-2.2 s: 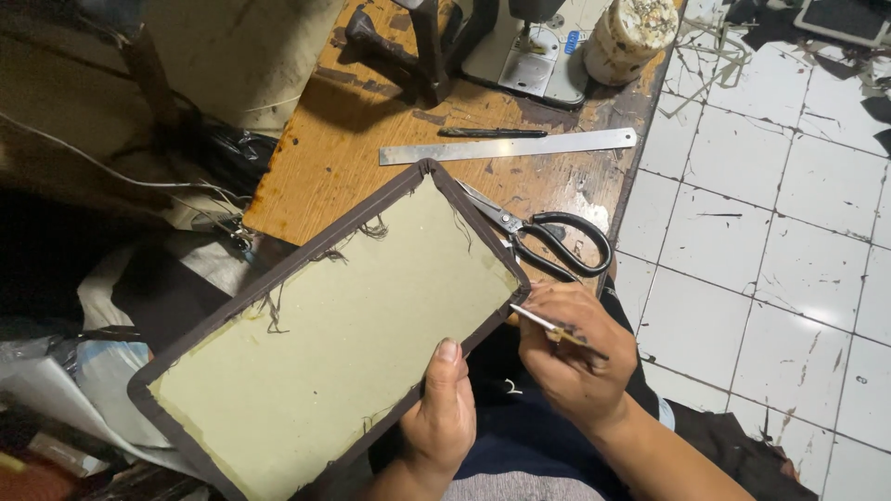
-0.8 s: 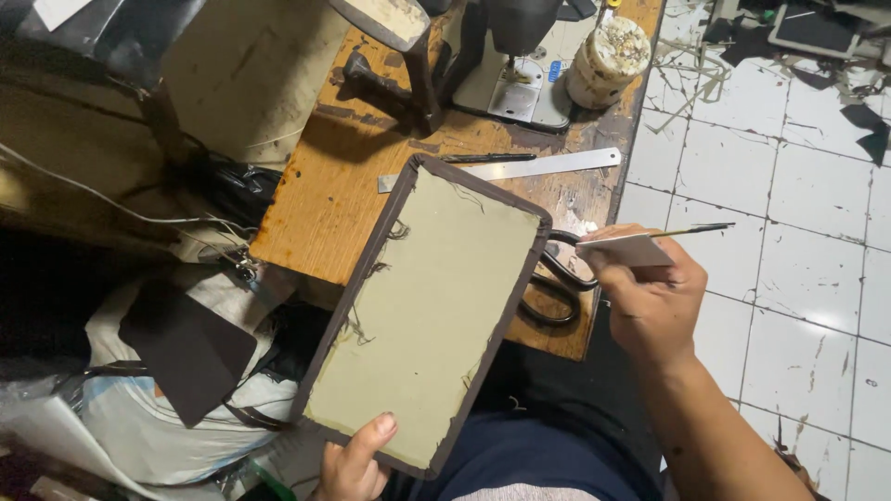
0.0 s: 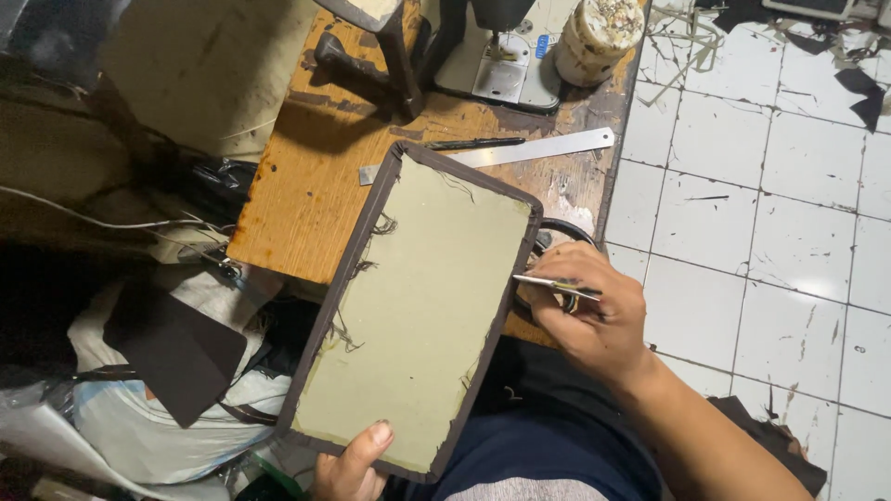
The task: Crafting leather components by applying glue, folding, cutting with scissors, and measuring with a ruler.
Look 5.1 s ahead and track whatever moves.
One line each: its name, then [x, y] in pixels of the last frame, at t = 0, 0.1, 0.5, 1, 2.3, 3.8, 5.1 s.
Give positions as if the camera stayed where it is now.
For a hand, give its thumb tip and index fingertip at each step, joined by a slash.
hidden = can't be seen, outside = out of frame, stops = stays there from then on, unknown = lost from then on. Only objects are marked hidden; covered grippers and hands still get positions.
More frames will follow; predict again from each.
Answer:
beige panel with frayed brown fabric edging: [412, 312] [415, 308] [418, 300] [413, 293] [387, 249] [419, 289] [331, 253]
white glue card with thin brush: [557, 287] [567, 271] [552, 301] [532, 321] [487, 421] [541, 324] [572, 315]
left hand: [395, 452]/[392, 418] [397, 452]/[394, 419] [384, 440]/[387, 407] [393, 410]/[372, 363] [398, 368]/[366, 323] [392, 378]/[425, 346] [424, 380]/[426, 343]
right hand: [531, 285]/[535, 279] [534, 275]/[540, 269] [527, 304]/[527, 297] [507, 328]/[507, 319] [465, 418]/[461, 407] [517, 343]/[518, 340] [539, 312]/[548, 306]

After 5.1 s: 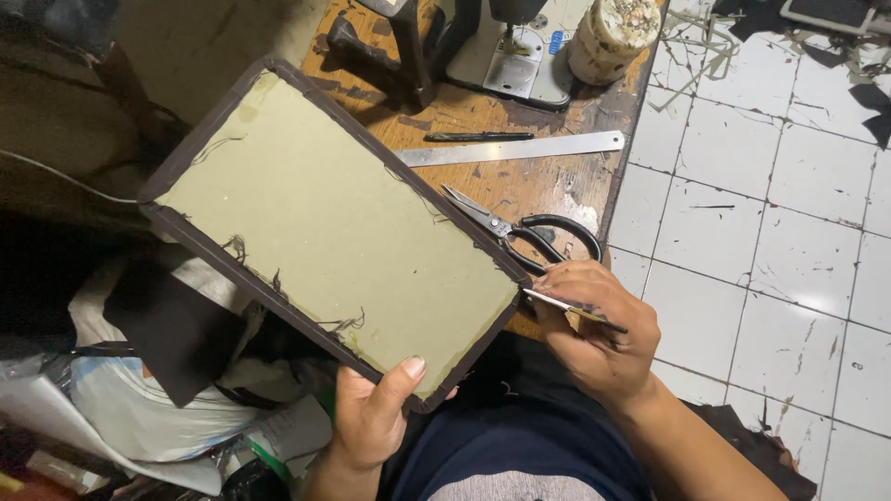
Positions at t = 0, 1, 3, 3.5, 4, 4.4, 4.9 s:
beige panel with frayed brown fabric edging: [334, 234] [331, 231] [297, 224] [289, 213] [292, 208] [295, 220] [305, 213]
left hand: [420, 365]/[424, 329] [431, 360]/[409, 304] [417, 341]/[396, 299] [417, 342]/[390, 300] [420, 337]/[402, 300] [407, 333]/[396, 304] [424, 330]/[420, 300]
right hand: [538, 304]/[547, 297] [527, 308]/[536, 302] outside unknown

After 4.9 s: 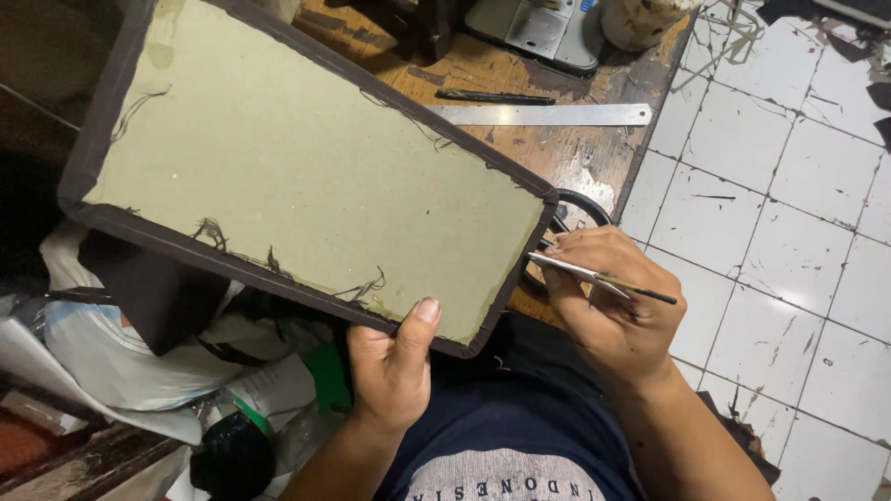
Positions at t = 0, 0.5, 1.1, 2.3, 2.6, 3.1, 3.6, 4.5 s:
beige panel with frayed brown fabric edging: [306, 167] [303, 165] [306, 163] [307, 186] [306, 182] [299, 180] [292, 178] [317, 263]
white glue card with thin brush: [592, 276] [548, 335] [553, 316] [565, 283] [548, 312] [539, 343] [522, 346] [588, 284]
left hand: [430, 305]/[426, 272] [436, 301]/[442, 283] [439, 299]/[439, 270] [432, 291]/[427, 259] [436, 295]/[435, 264] [435, 291]/[432, 263] [434, 287]/[434, 261] [413, 316]/[401, 296]
right hand: [543, 266]/[555, 261] [514, 328]/[511, 311] [521, 310]/[520, 294] [536, 294]/[541, 284] [511, 305]/[515, 300] [503, 331]/[510, 324] [490, 337]/[494, 323] [555, 287]/[550, 283]

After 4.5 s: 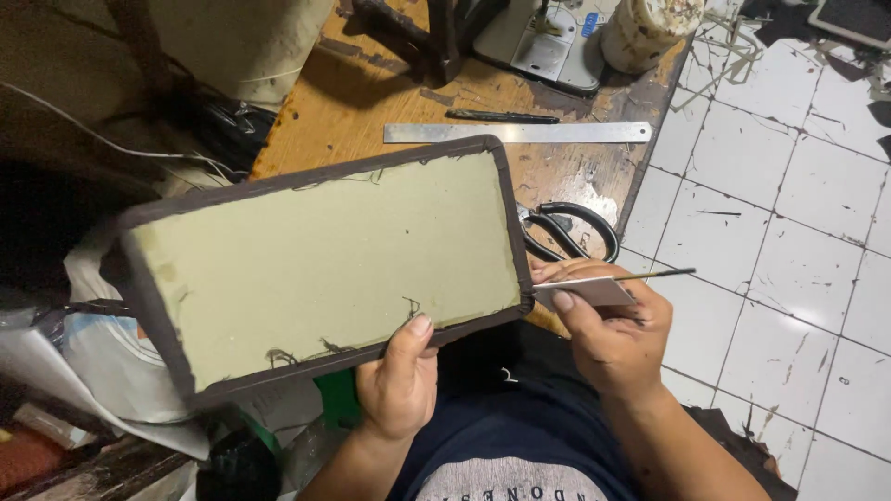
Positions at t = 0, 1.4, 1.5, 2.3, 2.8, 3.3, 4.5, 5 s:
beige panel with frayed brown fabric edging: [331, 271] [329, 305] [332, 307] [325, 284] [369, 215] [335, 182] stops
beige panel with brown fabric back and edging: [128, 285] [128, 285] [128, 285] [128, 285] [128, 285] [128, 285] [128, 281] [179, 281]
white glue card with thin brush: [590, 289] [548, 329] [560, 319] [582, 323] [610, 283] [585, 235] [589, 211] [600, 213]
left hand: [422, 322]/[411, 303] [456, 330]/[450, 312] [458, 330]/[442, 302] [421, 307]/[400, 284] [371, 254]/[345, 224] [333, 259]/[292, 234] [211, 335]/[184, 323] unknown
right hand: [559, 293]/[554, 288] [511, 313]/[520, 312] [525, 306]/[535, 300] [540, 319]/[550, 310] [583, 280]/[580, 282] [563, 232]/[562, 222] [569, 201]/[572, 205] [577, 204]/[578, 200]

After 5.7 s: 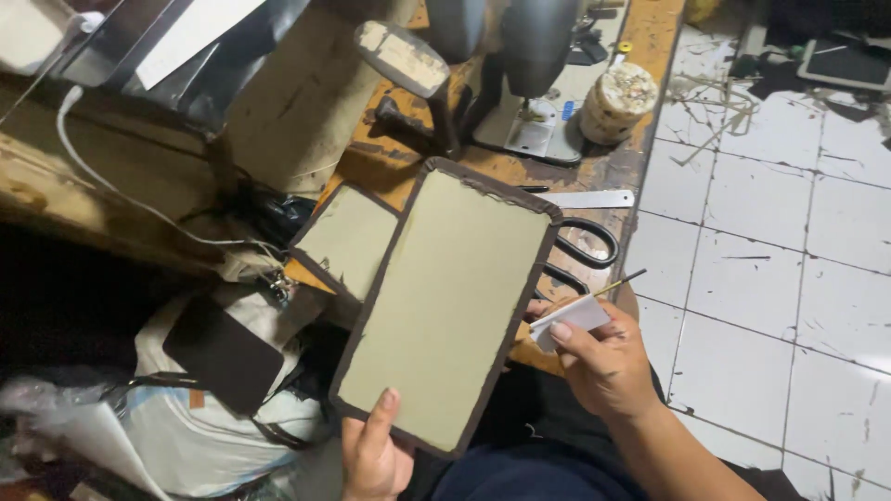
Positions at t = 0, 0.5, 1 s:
beige panel with brown fabric back and edging: [445, 309] [485, 301] [470, 295]
white glue card with thin brush: [572, 319] [626, 303] [611, 305]
left hand: [385, 396]/[368, 355] [449, 406]/[428, 358] [441, 405]/[430, 357]
right hand: [556, 327]/[551, 317] [600, 308]/[593, 299] [578, 304]/[579, 299]

